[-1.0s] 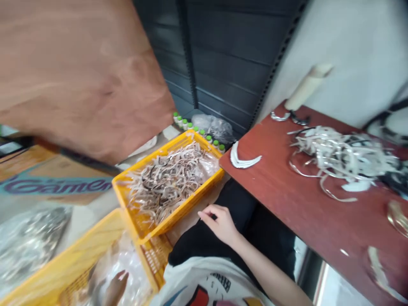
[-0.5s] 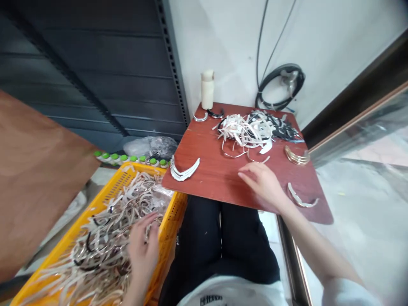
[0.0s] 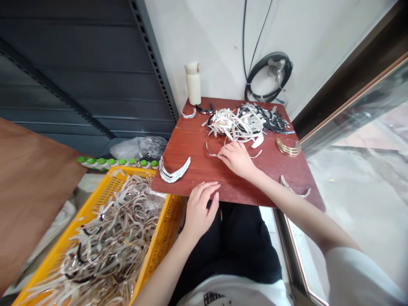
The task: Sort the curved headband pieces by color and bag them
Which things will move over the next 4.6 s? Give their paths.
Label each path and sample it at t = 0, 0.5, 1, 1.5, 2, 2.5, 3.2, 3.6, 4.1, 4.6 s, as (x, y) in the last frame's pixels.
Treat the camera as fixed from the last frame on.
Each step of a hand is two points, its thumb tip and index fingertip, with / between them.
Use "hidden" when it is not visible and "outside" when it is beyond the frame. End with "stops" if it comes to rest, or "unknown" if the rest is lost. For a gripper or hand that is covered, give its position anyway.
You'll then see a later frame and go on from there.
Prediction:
white curved headband piece: (215, 156) (223, 176) (216, 176) (209, 187) (214, 188) stops
beige and gold curved headband piece: (254, 156) (254, 156) (254, 156) (254, 156) (248, 156) (300, 175) (292, 189) (295, 195) (293, 191) (293, 191)
left hand: (216, 195)/(220, 184) (212, 193)/(216, 192) (232, 234)/(237, 219) (170, 236)/(172, 225) (169, 221)/(171, 214) (215, 205)/(219, 195) (222, 197)/(221, 183) (224, 194)/(226, 184) stops
right hand: (221, 156)/(220, 157) (227, 182)/(229, 166) (218, 184)/(218, 186) (212, 189)/(211, 188) (252, 160)/(251, 157) (322, 176)/(311, 172) (284, 194)/(282, 185) (294, 196)/(295, 196) (284, 171)/(285, 169) (257, 135)/(257, 136)

